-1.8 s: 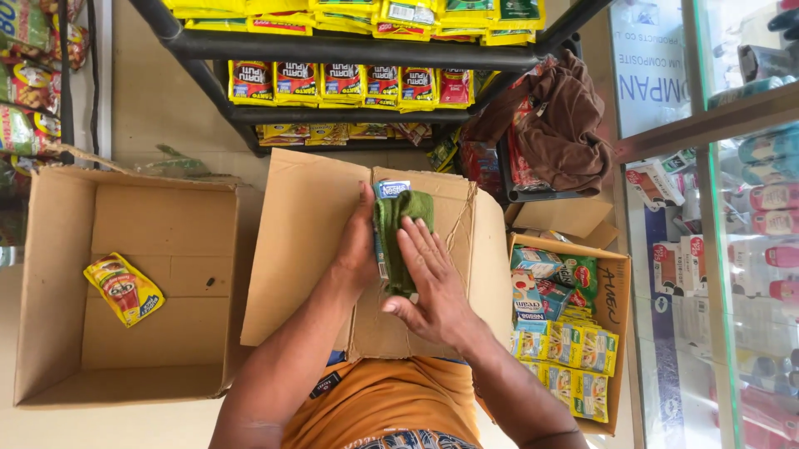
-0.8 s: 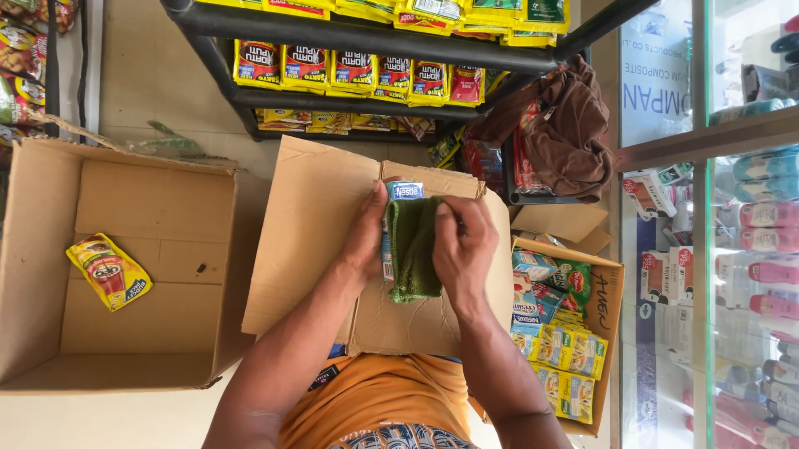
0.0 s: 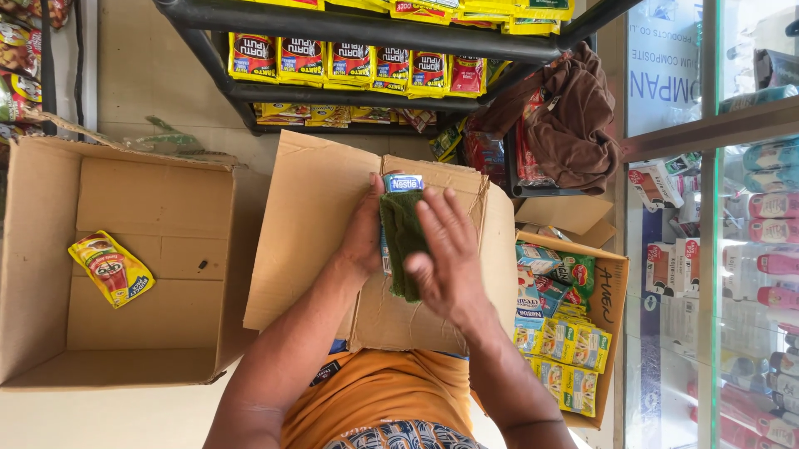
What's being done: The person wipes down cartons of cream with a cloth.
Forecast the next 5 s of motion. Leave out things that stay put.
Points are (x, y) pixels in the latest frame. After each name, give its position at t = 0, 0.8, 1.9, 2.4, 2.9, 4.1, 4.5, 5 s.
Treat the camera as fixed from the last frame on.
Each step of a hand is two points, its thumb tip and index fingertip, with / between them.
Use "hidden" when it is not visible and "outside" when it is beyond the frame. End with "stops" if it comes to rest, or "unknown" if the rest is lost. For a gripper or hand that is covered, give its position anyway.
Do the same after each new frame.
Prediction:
green cloth: (403, 242) (411, 226) (467, 230) (429, 262) (435, 190) (459, 227) (496, 239) (489, 235)
left hand: (372, 176)/(414, 182) (374, 180)/(402, 177) (362, 173)/(398, 167) (402, 190)/(408, 179) (405, 193)/(415, 179) (382, 169)/(432, 173) (392, 191)/(417, 197) (392, 187)/(409, 195)
right hand: (416, 242)/(425, 204) (394, 271)/(414, 222) (493, 229)/(483, 196) (424, 280)/(449, 239) (435, 198)/(457, 160) (496, 223)/(481, 187) (533, 229)/(516, 201) (509, 242)/(499, 200)

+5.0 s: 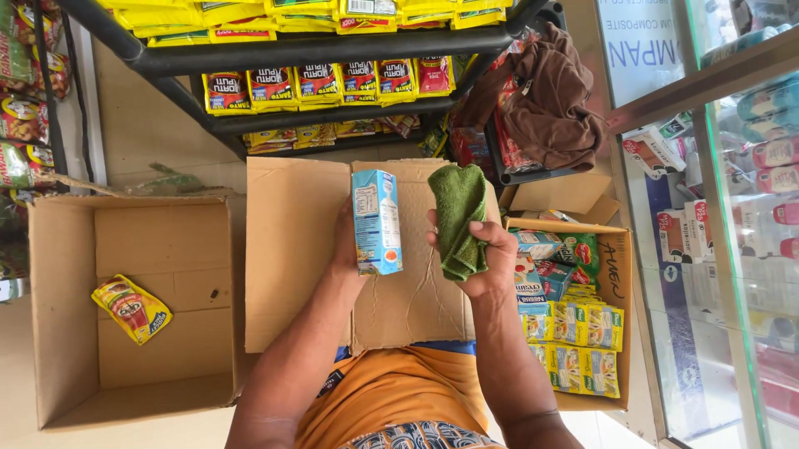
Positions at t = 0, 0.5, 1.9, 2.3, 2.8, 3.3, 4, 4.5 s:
blue Nestlé cream carton: (377, 222) (379, 217) (376, 216) (375, 206) (373, 212) (373, 206) (377, 212) (383, 214)
green cloth: (458, 221) (452, 211) (373, 153) (377, 231) (382, 167) (390, 217) (403, 213) (406, 191)
left hand: (363, 191)/(380, 196) (341, 186)/(386, 189) (361, 188)/(376, 174) (354, 184)/(364, 160) (355, 187)/(368, 162) (343, 179)/(364, 156) (362, 187)/(356, 160) (369, 186)/(374, 159)
right hand: (476, 224)/(463, 185) (455, 230)/(476, 189) (365, 183)/(387, 139) (359, 279)/(383, 219) (381, 181)/(396, 144) (384, 219)/(402, 178) (400, 208)/(409, 169) (395, 184)/(413, 148)

